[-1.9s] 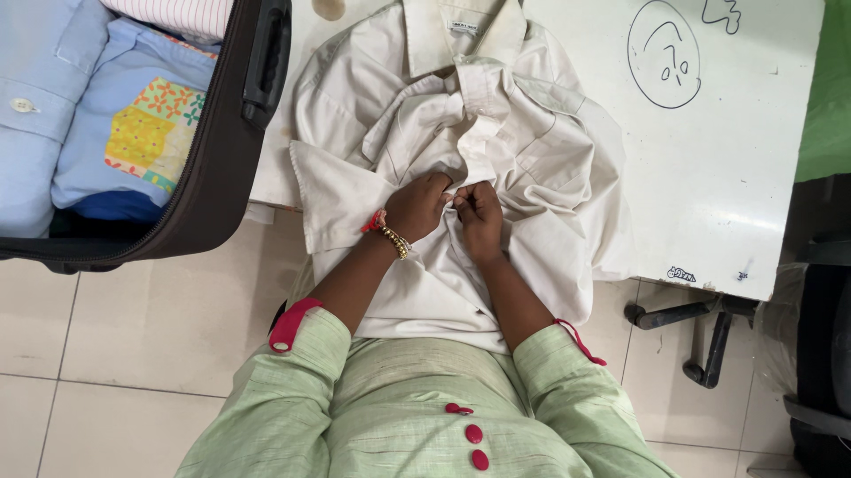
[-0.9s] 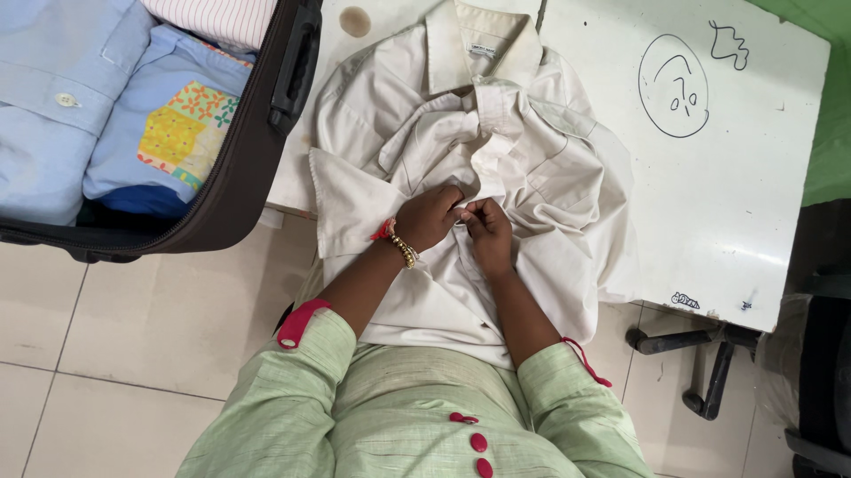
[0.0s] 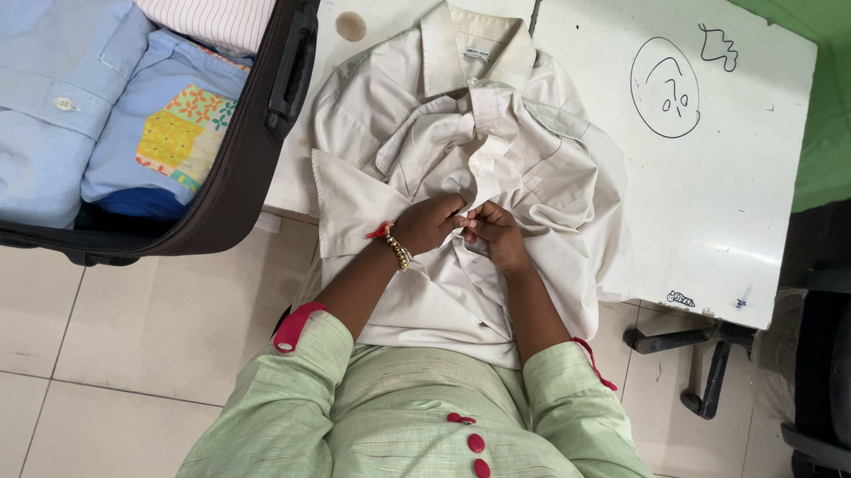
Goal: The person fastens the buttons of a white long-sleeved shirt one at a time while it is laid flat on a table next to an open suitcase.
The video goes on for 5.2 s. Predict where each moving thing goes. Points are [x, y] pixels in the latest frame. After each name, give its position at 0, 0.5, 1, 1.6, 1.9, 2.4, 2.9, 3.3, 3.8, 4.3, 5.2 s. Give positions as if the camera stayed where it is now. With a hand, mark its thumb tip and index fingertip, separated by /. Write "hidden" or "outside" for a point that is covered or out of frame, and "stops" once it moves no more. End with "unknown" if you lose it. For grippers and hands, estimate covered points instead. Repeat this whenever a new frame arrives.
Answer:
left hand: [468, 222]/[456, 214] [457, 219]/[454, 206] [458, 212]/[454, 198] [455, 194]/[454, 193] [478, 181]/[474, 162] [506, 142]/[514, 118] [400, 169]/[418, 163] [451, 196]/[459, 190] [452, 211]/[451, 208] [463, 227]/[465, 217] [470, 218]/[476, 200]
right hand: [471, 220]/[471, 218] [467, 221]/[467, 220] [464, 213]/[465, 211] [452, 251]/[465, 234] [494, 248]/[504, 243] [515, 194]/[524, 189] [500, 204]/[501, 203] [490, 213]/[495, 206] [490, 214]/[492, 215] [496, 209]/[498, 210] [480, 212]/[478, 214]

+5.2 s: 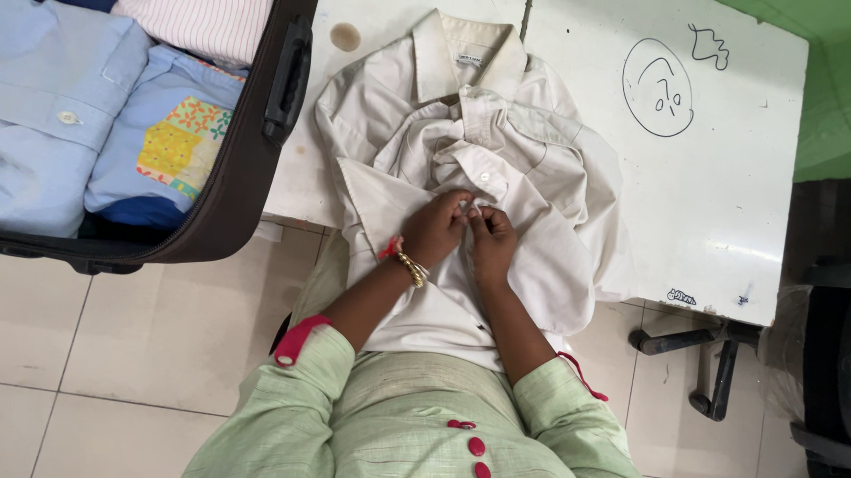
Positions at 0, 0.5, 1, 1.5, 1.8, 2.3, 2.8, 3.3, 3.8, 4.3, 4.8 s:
left hand: [464, 217]/[469, 199] [458, 218]/[457, 209] stops
right hand: [474, 211]/[472, 213] [461, 218]/[466, 214] [464, 219]/[468, 216] [467, 219]/[470, 216] [464, 219]/[466, 215] [471, 217]/[470, 210] [471, 220]/[469, 210] [469, 219]/[465, 209] [466, 224]/[462, 216] stops

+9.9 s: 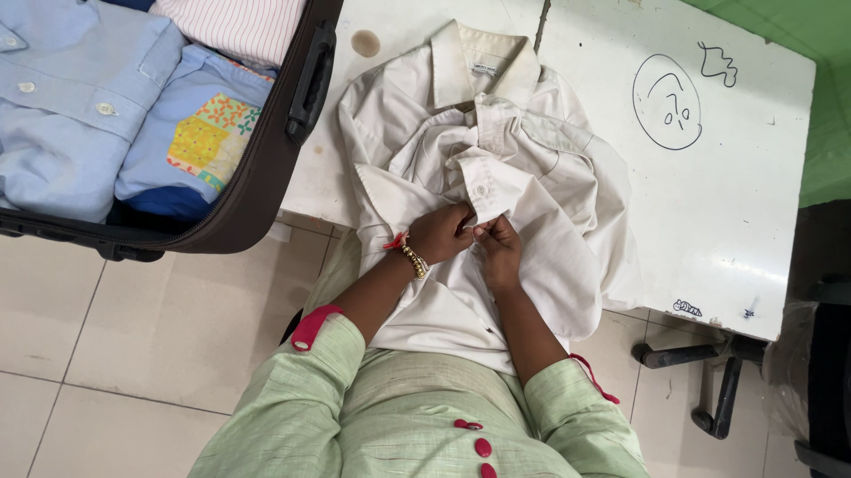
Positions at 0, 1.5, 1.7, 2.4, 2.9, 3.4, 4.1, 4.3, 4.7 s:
left hand: [475, 232]/[466, 218] [469, 228]/[466, 215] [469, 226]/[467, 213] [465, 212]/[466, 207] [474, 167]/[478, 157] [456, 231]/[462, 207] [447, 229]/[439, 223] [443, 240]/[427, 229] [421, 246]/[425, 211]
right hand: [477, 228]/[476, 225] [475, 226]/[474, 230] [477, 226]/[472, 230] [467, 240]/[472, 227] [502, 260]/[511, 255] [483, 242]/[495, 243] stops

